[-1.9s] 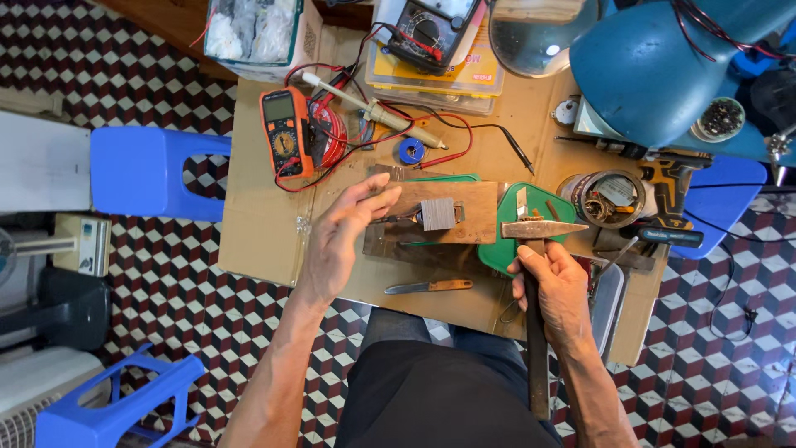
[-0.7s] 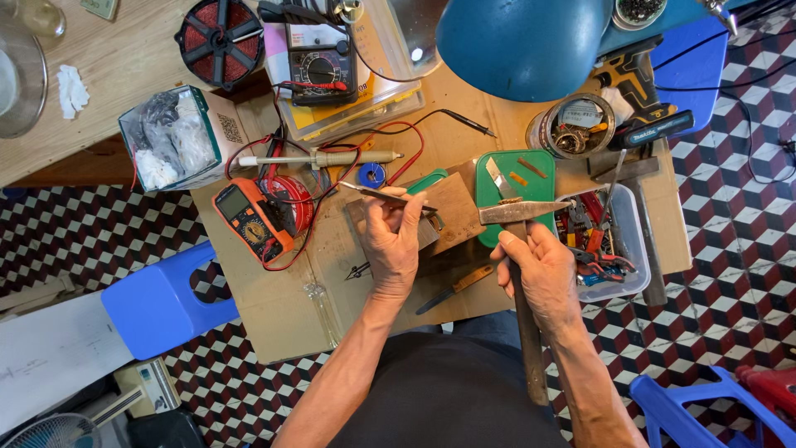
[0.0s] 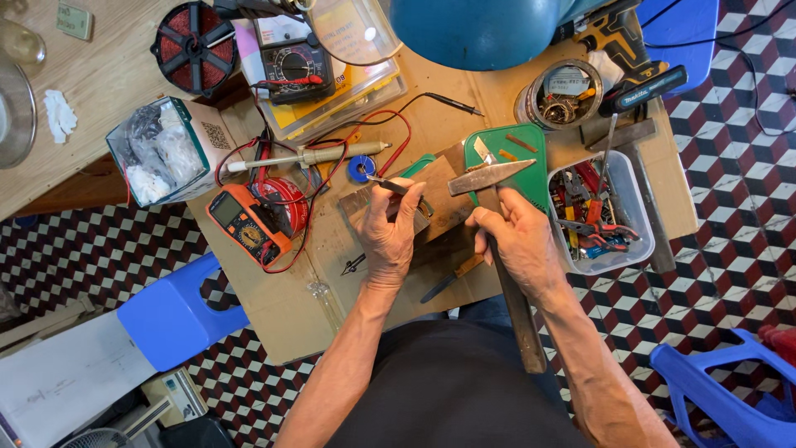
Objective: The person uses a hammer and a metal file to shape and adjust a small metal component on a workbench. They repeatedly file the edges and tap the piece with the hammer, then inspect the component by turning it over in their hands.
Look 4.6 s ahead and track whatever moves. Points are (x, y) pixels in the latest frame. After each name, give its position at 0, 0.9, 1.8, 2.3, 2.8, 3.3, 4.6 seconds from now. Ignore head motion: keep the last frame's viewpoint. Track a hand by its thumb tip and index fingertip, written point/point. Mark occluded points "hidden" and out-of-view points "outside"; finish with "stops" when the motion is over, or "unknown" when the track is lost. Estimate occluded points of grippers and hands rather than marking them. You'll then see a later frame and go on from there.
wooden-handled hammer: (504, 259) (490, 241) (479, 243) stops
flat metal file: (396, 189) (368, 181) (379, 187) (385, 189) stops
left hand: (419, 191)/(407, 187) (395, 182)/(389, 182) (403, 186)/(397, 186) (407, 184)/(401, 185) (406, 187)/(399, 188) stops
right hand: (478, 208)/(474, 219) (472, 203)/(463, 198) (458, 206)/(453, 195) (457, 207)/(450, 203) (465, 190)/(459, 204) (461, 190)/(455, 198) (458, 190)/(455, 204)

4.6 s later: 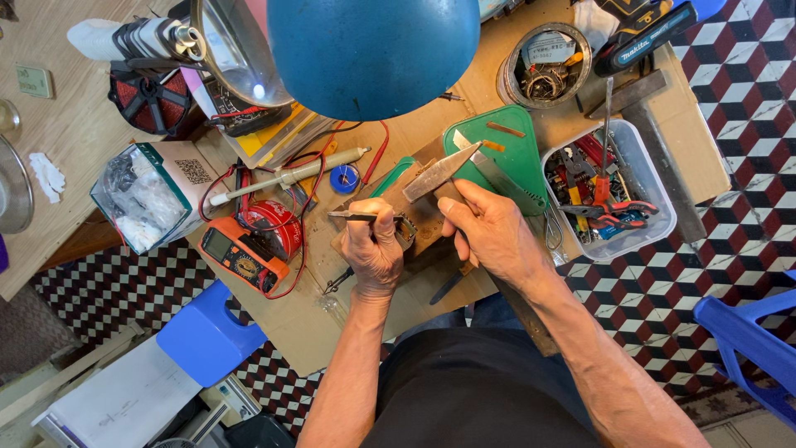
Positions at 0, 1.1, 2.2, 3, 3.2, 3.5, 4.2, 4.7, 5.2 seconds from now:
wooden-handled hammer: (481, 243) (593, 237) (628, 229) stops
flat metal file: (363, 217) (426, 322) (465, 215) (472, 294) (474, 295) (476, 291) (458, 197) (455, 198) (451, 200)
small metal transformer with wires: (403, 230) (403, 230) (421, 238) (456, 284) (464, 288) (466, 289) (432, 203) (430, 210) (431, 210)
left hand: (387, 208)/(382, 211) (419, 338)/(418, 324) (446, 280)/(399, 241) (456, 337)/(437, 288) (466, 343)/(443, 297) (470, 345)/(444, 297) (433, 221)/(398, 208) (427, 233)/(393, 214) (400, 229)/(388, 210)
right hand: (442, 203)/(443, 216) (576, 227)/(593, 202) (443, 246)/(427, 219) (478, 302)/(443, 290) (480, 306)/(450, 297) (475, 304)/(448, 295) (458, 214)/(456, 192) (516, 220)/(487, 215) (462, 221)/(445, 197)

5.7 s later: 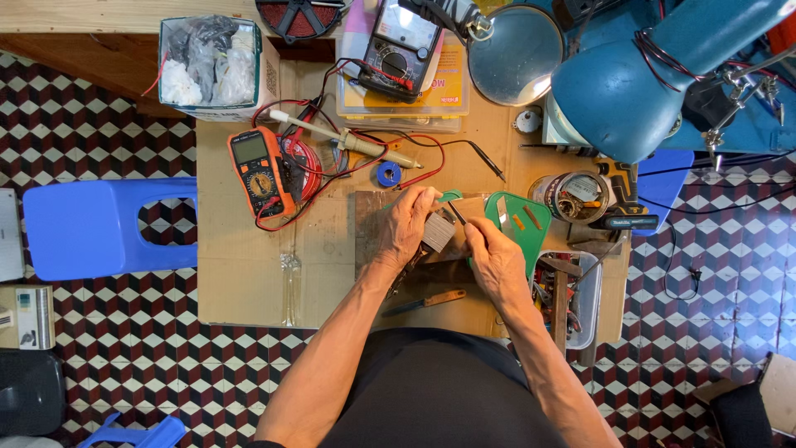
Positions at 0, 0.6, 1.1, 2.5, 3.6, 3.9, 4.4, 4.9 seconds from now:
flat metal file: (466, 227) (484, 226) (481, 237) (468, 234) stops
left hand: (429, 191)/(437, 195) (437, 251)/(422, 215) (442, 245)/(421, 219) (432, 210)/(442, 206) (448, 243)/(454, 210) (446, 243)/(450, 211) stops
right hand: (469, 227)/(464, 223) (484, 226)/(483, 216) (480, 241)/(479, 232) (469, 230)/(468, 226) (466, 231)/(468, 229) (466, 231)/(471, 229) (468, 231)/(471, 228) (468, 227)/(471, 222)

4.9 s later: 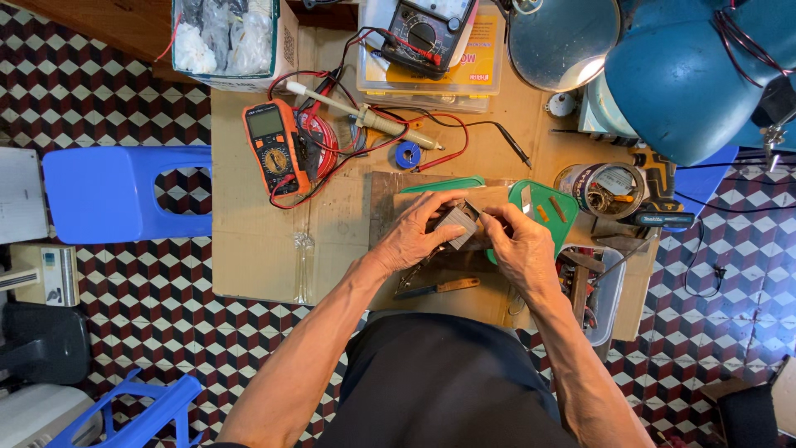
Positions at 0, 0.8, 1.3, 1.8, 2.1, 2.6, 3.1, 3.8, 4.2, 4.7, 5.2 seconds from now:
flat metal file: (486, 221) (486, 204) (483, 203) (481, 202) (487, 220) (485, 222) (483, 222) (478, 221) stops
right hand: (485, 219)/(488, 213) (470, 206)/(471, 204) (471, 204)/(473, 209) (470, 203)/(477, 205) (488, 217)/(487, 202) (481, 222)/(480, 208) (470, 239)/(480, 205) (454, 255)/(471, 200) (455, 257)/(468, 198) stops

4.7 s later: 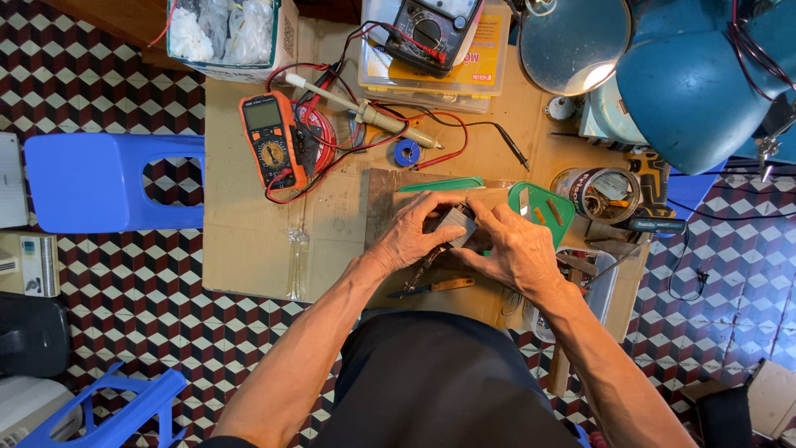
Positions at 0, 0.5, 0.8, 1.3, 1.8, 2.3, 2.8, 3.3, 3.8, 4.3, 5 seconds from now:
flat metal file: (479, 219) (478, 220) (477, 222) (479, 220) (478, 220) (477, 221) (495, 207) (483, 200) (502, 191) (524, 224) (540, 230)
right hand: (458, 253)/(470, 199) (461, 251)/(468, 198) (459, 254)/(467, 196) (458, 255)/(469, 192) (458, 254)/(469, 193) (459, 253)/(468, 195) (482, 215)/(477, 204) (466, 204)/(467, 206) (485, 188)/(487, 193) (523, 188)/(510, 177) (500, 214)/(498, 206)

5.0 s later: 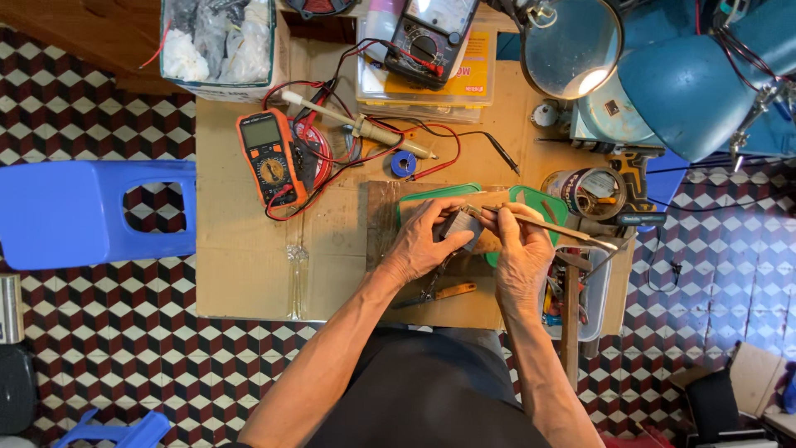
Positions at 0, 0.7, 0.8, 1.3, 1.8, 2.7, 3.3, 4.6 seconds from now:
flat metal file: (545, 225) (523, 229) (525, 230) (520, 224) stops
right hand: (507, 213)/(504, 206) (482, 216)/(487, 209) (485, 215)/(488, 208) (481, 215)/(480, 210) stops

